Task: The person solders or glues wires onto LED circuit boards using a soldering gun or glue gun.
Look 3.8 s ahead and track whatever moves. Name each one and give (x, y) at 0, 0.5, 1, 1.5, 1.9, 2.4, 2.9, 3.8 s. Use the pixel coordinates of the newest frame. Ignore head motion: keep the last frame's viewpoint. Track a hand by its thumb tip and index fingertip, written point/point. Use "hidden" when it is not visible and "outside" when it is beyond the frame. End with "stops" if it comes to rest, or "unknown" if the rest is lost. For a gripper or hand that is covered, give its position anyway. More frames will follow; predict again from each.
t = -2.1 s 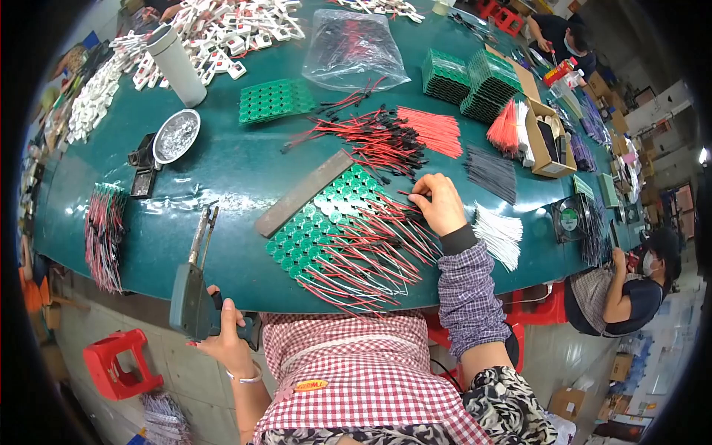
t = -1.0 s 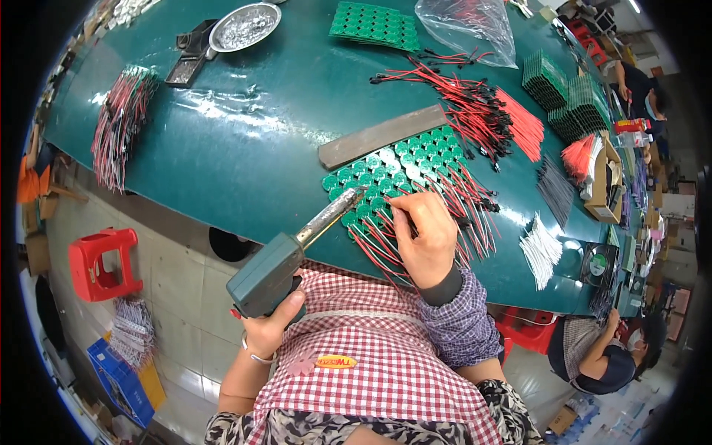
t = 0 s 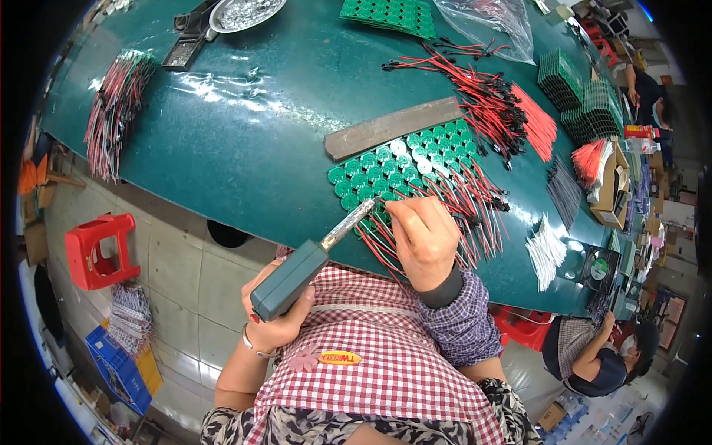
dark green soldering gun: (300, 269) (302, 267) (291, 272) (299, 271) (298, 272) (286, 271) (265, 247) (257, 247)
red and black connector wire: hidden hidden hidden hidden hidden hidden (505, 160) (484, 167)
left hand: (307, 296)/(302, 280) (309, 292)/(304, 278) (303, 296)/(297, 279) (306, 296)/(301, 280) (305, 296)/(302, 281) (298, 294)/(291, 277) (283, 273)/(269, 248) (275, 272)/(257, 242)

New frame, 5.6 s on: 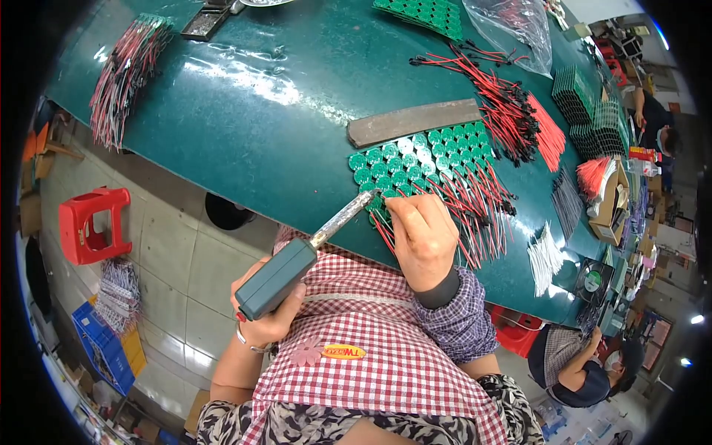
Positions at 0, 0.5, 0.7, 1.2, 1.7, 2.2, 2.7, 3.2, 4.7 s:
dark green soldering gun: (289, 267) (293, 264) (297, 263) (293, 268) (275, 261) (275, 251) (277, 242) (271, 251) (288, 272)
red and black connector wire: hidden hidden hidden hidden hidden (492, 145) (496, 169) (510, 166) (369, 205)
left hand: (299, 292)/(293, 272) (301, 290)/(295, 270) (303, 288)/(298, 270) (302, 288)/(297, 272) (290, 283)/(283, 262) (293, 274)/(286, 261) (297, 268)/(289, 253) (290, 273)/(282, 258) (295, 296)/(290, 281)
right hand: (398, 211)/(395, 199) (398, 207)/(397, 198) (397, 207)/(397, 196) (396, 206)/(395, 197) (396, 208)/(391, 200) (498, 147)/(503, 143) (512, 190)/(518, 188) (514, 176)/(518, 174) (383, 220)/(379, 208)

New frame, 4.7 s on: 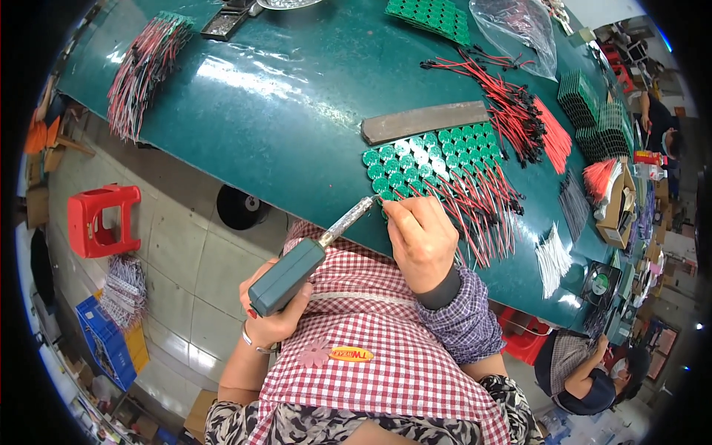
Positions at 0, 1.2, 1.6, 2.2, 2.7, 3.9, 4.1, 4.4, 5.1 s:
dark green soldering gun: (299, 266) (300, 263) (292, 266) (230, 201) (210, 137) (212, 92) (228, 114) (201, 134) (235, 117)
left hand: (306, 290)/(301, 275) (306, 285)/(301, 271) (301, 287)/(297, 273) (264, 230)/(244, 201) (242, 161)/(223, 137) (247, 122)/(234, 101) (265, 147)/(247, 117) (235, 162)/(224, 136) (268, 149)/(266, 132)
right hand: (395, 216)/(391, 203) (396, 212)/(391, 198) (395, 212)/(393, 199) (446, 216)/(465, 146) outside (582, 132)/(575, 125) (534, 152)/(528, 145) (534, 79)/(526, 56) (544, 158)/(547, 140)

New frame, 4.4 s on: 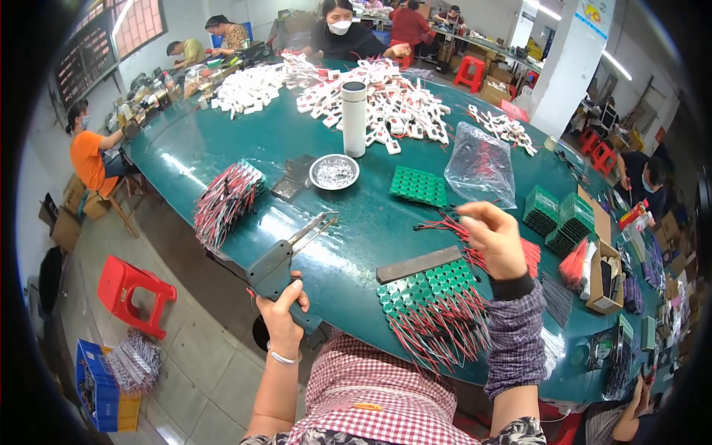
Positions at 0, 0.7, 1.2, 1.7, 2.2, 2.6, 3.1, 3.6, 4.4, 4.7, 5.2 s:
dark green soldering gun: (277, 261) (301, 256) (262, 260) (375, 240) (340, 248) (302, 259) (382, 271) (350, 270) (363, 271) (383, 283) (384, 284)
left hand: (297, 283)/(290, 267) (319, 277)/(318, 269) (293, 274)/(289, 268) (399, 263)/(395, 256) (358, 263)/(356, 258) (324, 270)/(321, 265) (402, 297)/(399, 283) (377, 293)/(369, 277) (381, 294)/(375, 282) (405, 310)/(395, 290) (404, 321)/(398, 294)
right hand: (461, 221)/(458, 208) (496, 267)/(497, 254) (497, 241)/(506, 202) (478, 246)/(482, 219) (451, 268)/(451, 222) (424, 323)/(417, 315) (403, 396)/(392, 385) (415, 387)/(405, 362) (410, 339)/(414, 317) (407, 329)/(419, 310) (409, 322)/(422, 306)

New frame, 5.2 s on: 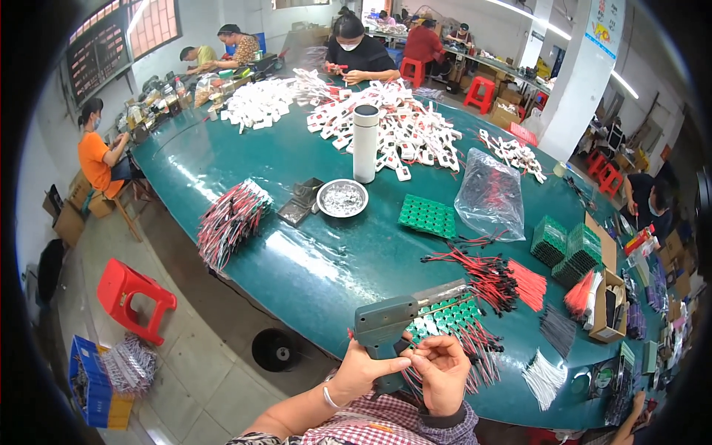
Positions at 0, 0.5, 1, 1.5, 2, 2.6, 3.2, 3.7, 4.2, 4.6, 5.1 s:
dark green soldering gun: (392, 318) (385, 322) (391, 325) (386, 315) (374, 326) (380, 321) (373, 291) (381, 289) (389, 293) (382, 288) (377, 284)
small bunch of white wires: hidden hidden hidden hidden hidden hidden hidden (542, 366) (538, 366) (542, 348) (539, 330)
left hand: (409, 357)/(405, 329) (400, 368)/(399, 337) (403, 369)/(405, 338) (397, 362)/(399, 331) (388, 371)/(391, 341) (379, 369)/(384, 338) (383, 327)/(378, 303) (391, 323)/(385, 300) (403, 326)/(396, 300) (398, 320)/(390, 294) (390, 321)/(383, 296)
right hand: (414, 357)/(428, 342) (407, 365)/(416, 353) (410, 367)/(421, 356) (407, 363)/(409, 355) (400, 370)/(407, 357) (402, 376)/(407, 366) (539, 367)/(545, 360) (543, 366)/(545, 365) (543, 367)/(544, 366) (548, 346)/(548, 341) (499, 338)/(500, 339)

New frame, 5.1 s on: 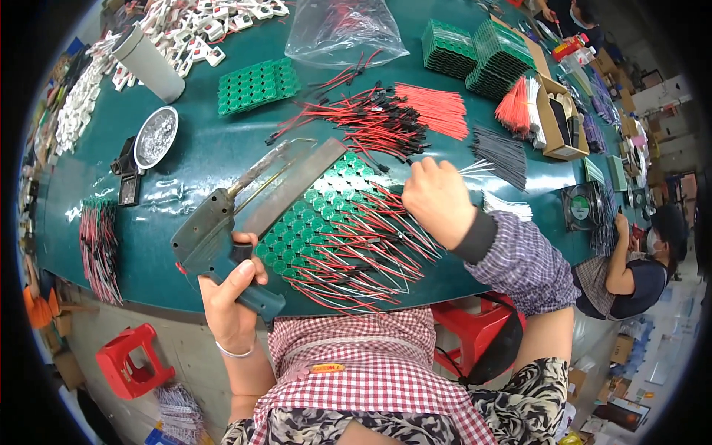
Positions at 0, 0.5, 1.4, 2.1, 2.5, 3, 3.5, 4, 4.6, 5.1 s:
dark green soldering gun: (209, 227) (218, 222) (292, 232) (310, 235) (296, 243) (294, 240) (289, 242) (289, 250) (301, 252) (284, 255)
small bunch of white wires: (474, 169) (440, 173) (375, 183) (374, 185) (373, 184) (374, 184) (373, 184) (365, 194) stops
left hand: (248, 264)/(231, 230) (254, 259)/(240, 224) (309, 256)/(297, 239) (319, 255)/(313, 243) (312, 262)/(304, 248) (310, 259)/(302, 245) (306, 262)/(296, 247) (305, 270)/(295, 253) (310, 272)/(304, 258) (301, 273)/(292, 259)
right hand: (422, 194)/(424, 195) (435, 195)/(435, 191) (387, 193)/(380, 181) (388, 200)/(377, 182) (389, 200)/(376, 182) (391, 200)/(377, 183) (387, 203)/(380, 181) (380, 207)/(370, 191) stops

